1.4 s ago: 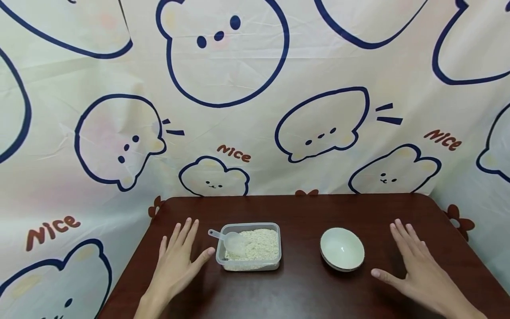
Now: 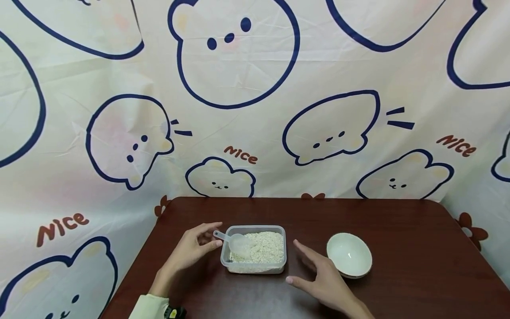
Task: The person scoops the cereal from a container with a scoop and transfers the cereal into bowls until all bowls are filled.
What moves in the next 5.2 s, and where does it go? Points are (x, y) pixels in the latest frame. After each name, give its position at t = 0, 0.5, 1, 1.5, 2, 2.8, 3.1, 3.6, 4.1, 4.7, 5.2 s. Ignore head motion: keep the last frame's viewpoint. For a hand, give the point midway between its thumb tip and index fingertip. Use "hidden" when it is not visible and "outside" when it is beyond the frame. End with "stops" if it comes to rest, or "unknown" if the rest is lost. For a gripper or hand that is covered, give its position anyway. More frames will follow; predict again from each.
translucent plastic scoop: (234, 242) (234, 242) (235, 242) (235, 244) (236, 245) (243, 239) (249, 240) (253, 243) (254, 243) (253, 242) (245, 238)
left hand: (217, 233) (219, 237) (221, 240) (224, 244) (225, 246) (233, 239) (240, 240) (243, 243) (243, 243) (239, 242) (228, 240)
right hand: (284, 258) (278, 255) (275, 253) stops

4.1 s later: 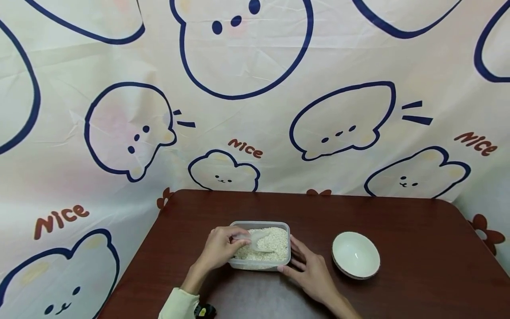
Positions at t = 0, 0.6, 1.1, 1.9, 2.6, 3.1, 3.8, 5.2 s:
translucent plastic scoop: (257, 240) (256, 239) (248, 235) (250, 228) (265, 224) (290, 224) (320, 231) (345, 245)
left hand: (246, 240) (242, 239) (231, 236) (232, 229) (247, 225) (270, 224) (301, 230) (331, 238)
right hand: (279, 251) (279, 249) (279, 249) (279, 249) (301, 250) (333, 248) (372, 250) (364, 260)

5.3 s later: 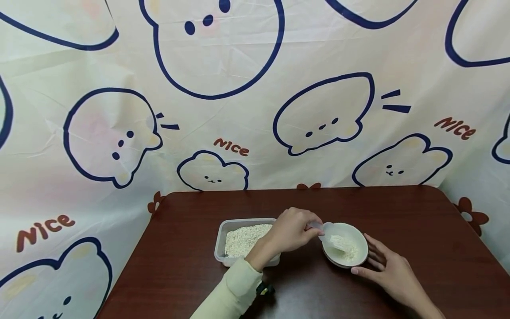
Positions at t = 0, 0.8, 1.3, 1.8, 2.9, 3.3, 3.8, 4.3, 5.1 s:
translucent plastic scoop: (332, 237) (322, 226) (317, 226) (299, 220) (246, 219) (233, 222) (227, 226) (227, 230) (244, 235)
left hand: (318, 230) (311, 223) (304, 224) (284, 220) (228, 221) (216, 224) (209, 229) (211, 231) (233, 235)
right hand: (352, 250) (352, 251) (353, 252) (358, 241) (305, 243) (288, 246) (273, 247) stops

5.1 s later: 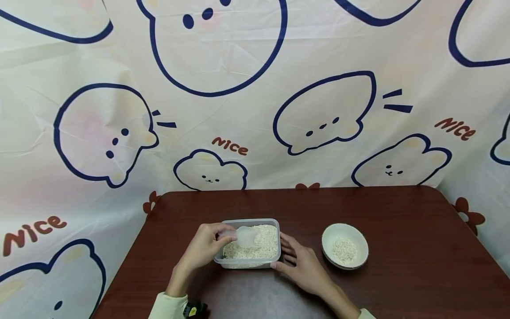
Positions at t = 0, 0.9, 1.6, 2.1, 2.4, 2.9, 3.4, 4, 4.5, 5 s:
translucent plastic scoop: (243, 236) (253, 237) (252, 234) (242, 230) (239, 226) (241, 224) (262, 220) (295, 220) (317, 223) (334, 228)
left hand: (232, 237) (244, 237) (238, 234) (225, 229) (222, 227) (223, 225) (243, 222) (275, 221) (298, 223) (314, 227)

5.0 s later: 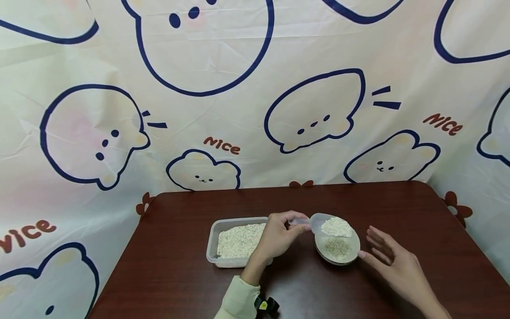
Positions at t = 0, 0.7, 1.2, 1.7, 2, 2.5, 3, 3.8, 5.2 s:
translucent plastic scoop: (325, 225) (327, 230) (329, 236) (321, 231) (318, 228) (317, 226) (305, 221) (263, 210) (220, 226)
left hand: (306, 225) (311, 229) (315, 232) (308, 227) (307, 224) (306, 223) (292, 220) (246, 213) (202, 228)
right hand: (358, 238) (349, 243) (346, 248) (345, 249) (345, 248) (346, 248) (348, 246) (335, 234) (274, 242)

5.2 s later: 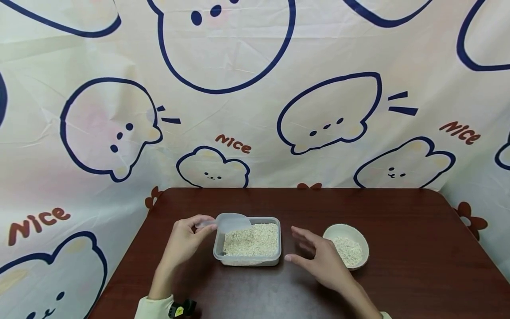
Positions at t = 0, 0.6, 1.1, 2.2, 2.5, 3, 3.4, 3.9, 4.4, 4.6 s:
translucent plastic scoop: (228, 223) (228, 232) (236, 239) (253, 241) (252, 241) (251, 239) (245, 233) (241, 228) (242, 224) (247, 223)
left hand: (211, 225) (212, 234) (222, 239) (243, 243) (243, 243) (237, 239) (229, 233) (222, 229) (224, 224) (229, 223)
right hand: (282, 242) (274, 247) (271, 248) stops

